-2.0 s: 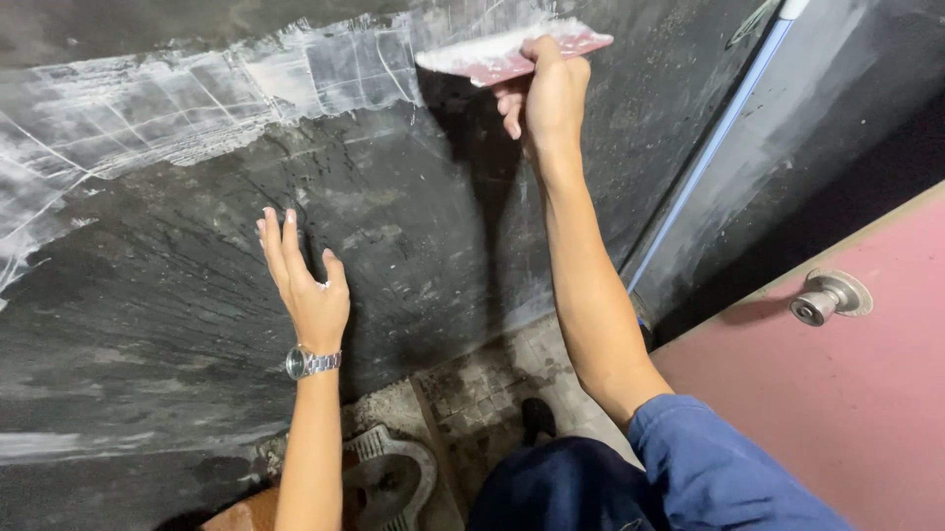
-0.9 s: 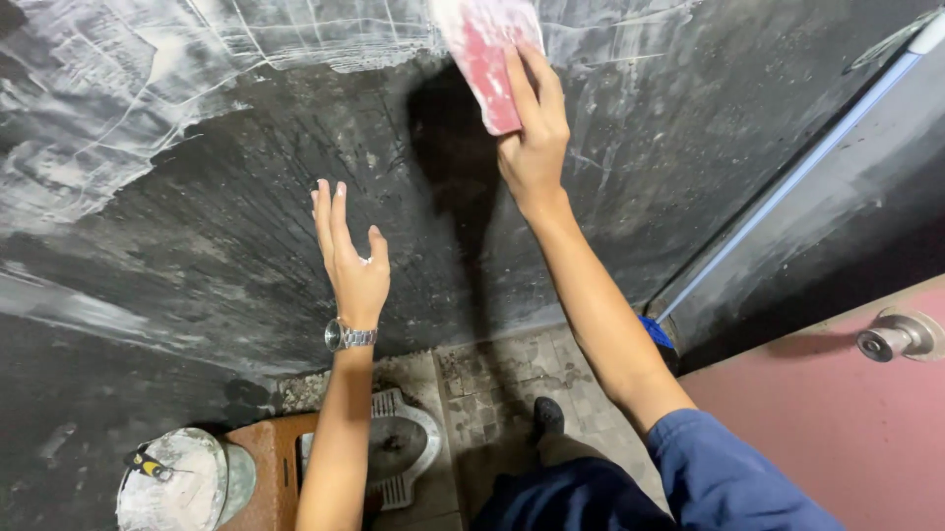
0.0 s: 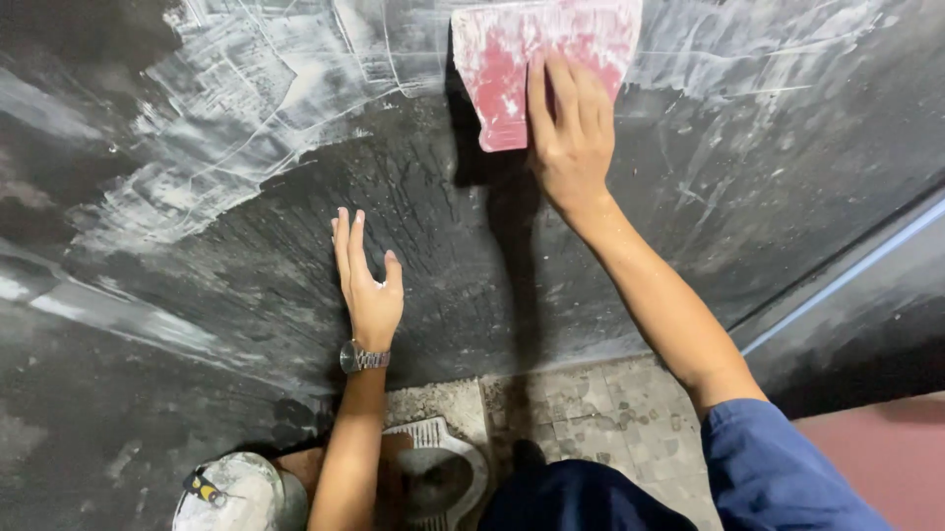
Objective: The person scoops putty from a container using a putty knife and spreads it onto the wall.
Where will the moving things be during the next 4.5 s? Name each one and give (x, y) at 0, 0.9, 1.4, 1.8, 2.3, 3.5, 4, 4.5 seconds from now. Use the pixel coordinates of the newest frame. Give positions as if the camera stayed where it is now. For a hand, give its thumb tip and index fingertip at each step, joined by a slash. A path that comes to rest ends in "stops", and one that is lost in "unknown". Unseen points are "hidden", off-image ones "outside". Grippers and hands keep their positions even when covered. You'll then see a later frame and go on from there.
pink plastic putty knife: (534, 62) (565, 97) (579, 60) (521, 97) (496, 122) outside outside hidden
left hand: (387, 253)/(357, 209) (414, 231)/(394, 193) (427, 215)/(400, 167) (415, 212)/(391, 165) (407, 183)/(385, 132) (332, 99)/(294, 31) (332, 85)/(294, 15) (329, 95)/(287, 27)
right hand: (544, 97)/(537, 59) (557, 148)/(552, 118) (560, 114)/(557, 65) (521, 139)/(505, 98) (494, 165)/(483, 114) outside outside unknown

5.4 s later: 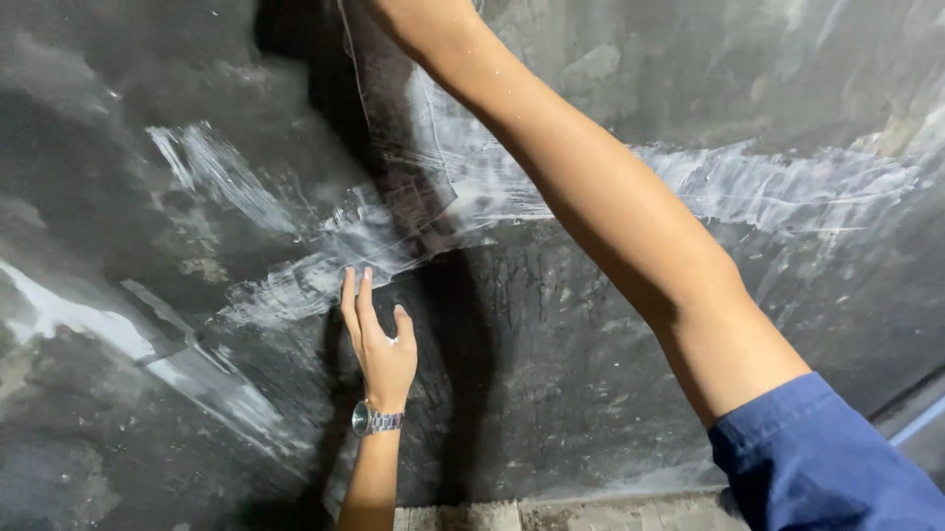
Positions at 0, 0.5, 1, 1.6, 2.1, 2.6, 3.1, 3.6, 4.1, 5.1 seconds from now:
pink plastic putty knife: hidden (426, 18) (419, 127) (413, 229) (412, 230) (429, 235) (423, 201) (502, 219) (536, 282) (438, 413)
left hand: (396, 307)/(365, 268) (391, 307)/(359, 270) (385, 320)/(351, 283) (365, 329)/(326, 294) (363, 351)/(326, 317) (374, 363)/(339, 331) (369, 381)/(330, 351) (371, 370)/(341, 338) (382, 390)/(352, 357) outside

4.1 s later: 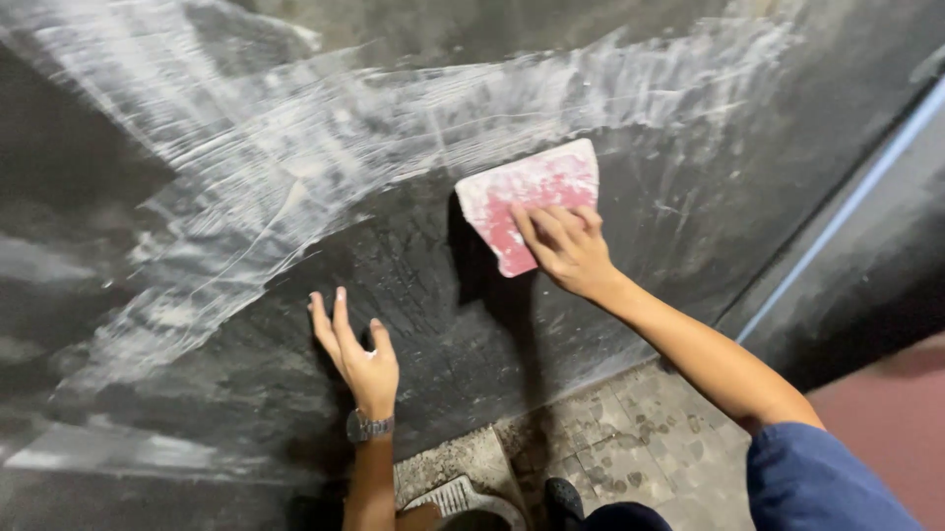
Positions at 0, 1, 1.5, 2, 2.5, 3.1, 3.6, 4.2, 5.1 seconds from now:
pink plastic putty knife: (532, 201) (434, 341) (411, 361) (386, 389) (229, 478) outside hidden hidden hidden
left hand: (374, 323)/(339, 291) outside outside outside outside unknown
right hand: (540, 238)/(518, 210) (475, 355)/(435, 339) (450, 364)/(410, 358) (428, 392)/(381, 386) (291, 470)/(214, 475) outside unknown

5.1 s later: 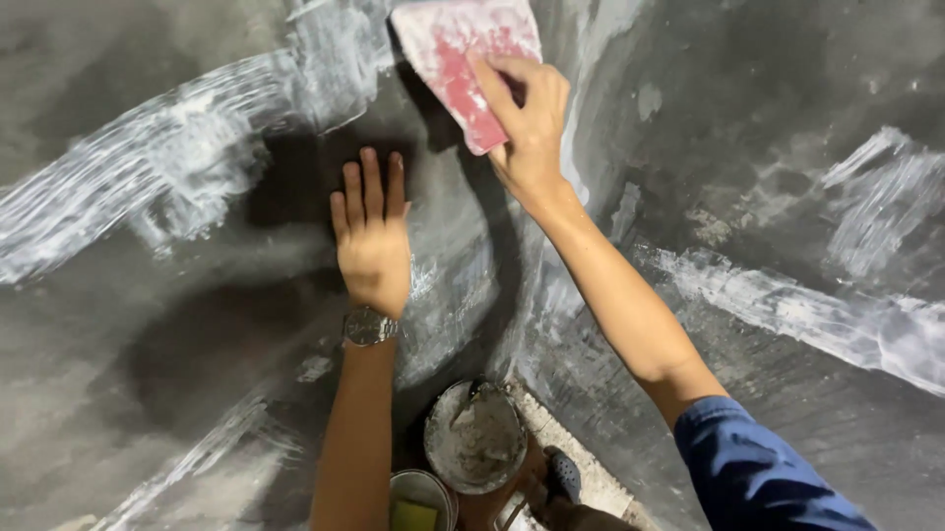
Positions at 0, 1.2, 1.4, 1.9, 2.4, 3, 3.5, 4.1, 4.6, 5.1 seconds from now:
pink plastic putty knife: (470, 65) (425, 68) (403, 30) (388, 34) (393, 60) (371, 91) (338, 136) (294, 161) (266, 211) (255, 171)
left hand: (406, 204)/(390, 157) (411, 190)/(400, 149) (418, 193)/(402, 147) (415, 187)/(407, 151) (405, 204)/(406, 166) (405, 207)/(401, 184) (402, 227)/(395, 207) (341, 267)/(330, 240) (346, 272)/(344, 254) (254, 298)/(226, 260)
right hand: (471, 107)/(468, 58) (436, 125)/(424, 59) (434, 107)/(404, 35) (412, 113)/(392, 40) (403, 137)/(387, 69) (389, 146)/(361, 100) (345, 188)/(322, 136) (309, 208)/(283, 156) (283, 260)/(249, 202) (262, 219)/(230, 162)

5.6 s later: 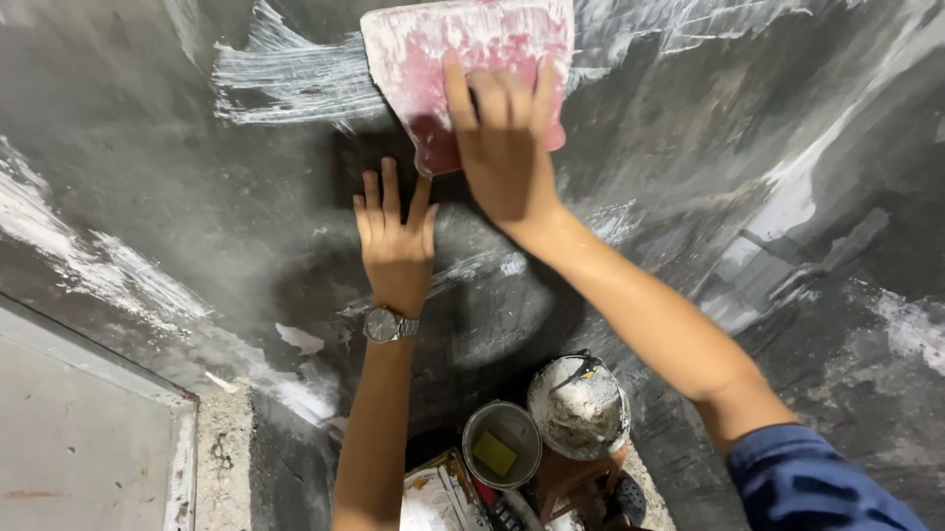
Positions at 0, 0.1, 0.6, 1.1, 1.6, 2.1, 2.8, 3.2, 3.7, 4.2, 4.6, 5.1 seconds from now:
pink plastic putty knife: (468, 78) (473, 90) (380, 94) (457, 140) (516, 108) (496, 97) (600, 78) outside (730, 27) outside outside (795, 99)
left hand: (432, 205)/(421, 170) (432, 206)/(421, 176) (422, 220)/(414, 192) (423, 222)/(418, 193) (421, 222)/(416, 186) (416, 224)/(403, 188) (421, 230)/(403, 199) (422, 240)/(400, 207) (505, 208)/(485, 169) (510, 188)/(491, 149) (497, 195)/(481, 153) (500, 195)/(488, 153)
right hand: (468, 128)/(464, 68) (465, 138)/(463, 82) (383, 146)/(366, 92) (459, 185)/(455, 129) (516, 154)/(505, 105) (480, 142)/(484, 99) (589, 124)/(590, 71) (706, 34)/outside (707, 81)/(730, 23) (707, 62)/(734, 3) outside (794, 149)/(805, 116)

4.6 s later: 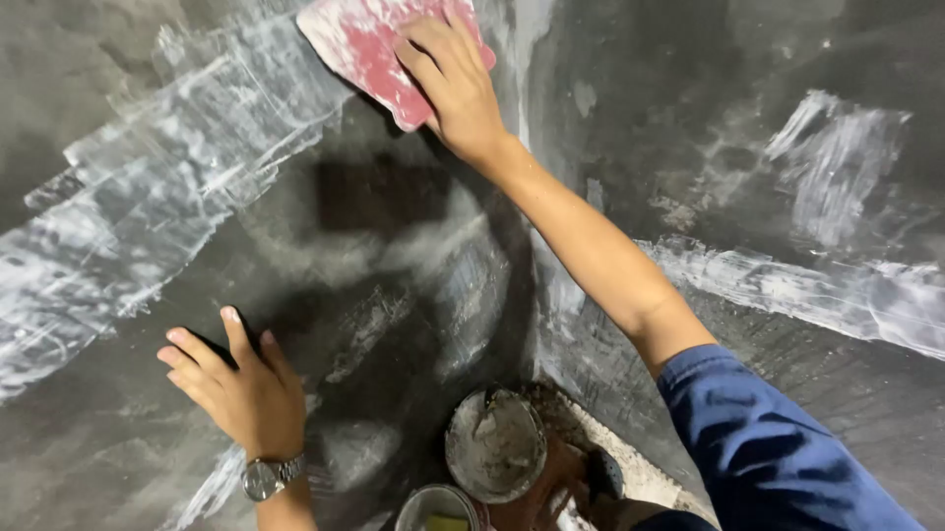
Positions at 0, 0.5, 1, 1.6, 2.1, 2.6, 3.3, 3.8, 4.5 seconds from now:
pink plastic putty knife: (391, 47) (471, 170) (530, 280) (481, 399) (472, 425) (497, 420) (489, 430) (488, 422) (474, 435)
left hand: (270, 339)/(229, 310) (276, 336)/(236, 307) (345, 340)/(313, 312) (372, 421)/(349, 397) (383, 453)/(365, 428) (435, 445)/(415, 426) (486, 468)/(467, 452) (513, 477)/(503, 472) (510, 479)/(507, 482)
right hand: (410, 98)/(406, 53) (493, 202)/(483, 181) (534, 295)/(536, 284) (513, 404)/(494, 395) (498, 427)/(486, 417) (515, 420)/(504, 413) (507, 426)/(499, 419) (499, 427)/(489, 424) (489, 442)/(479, 440)

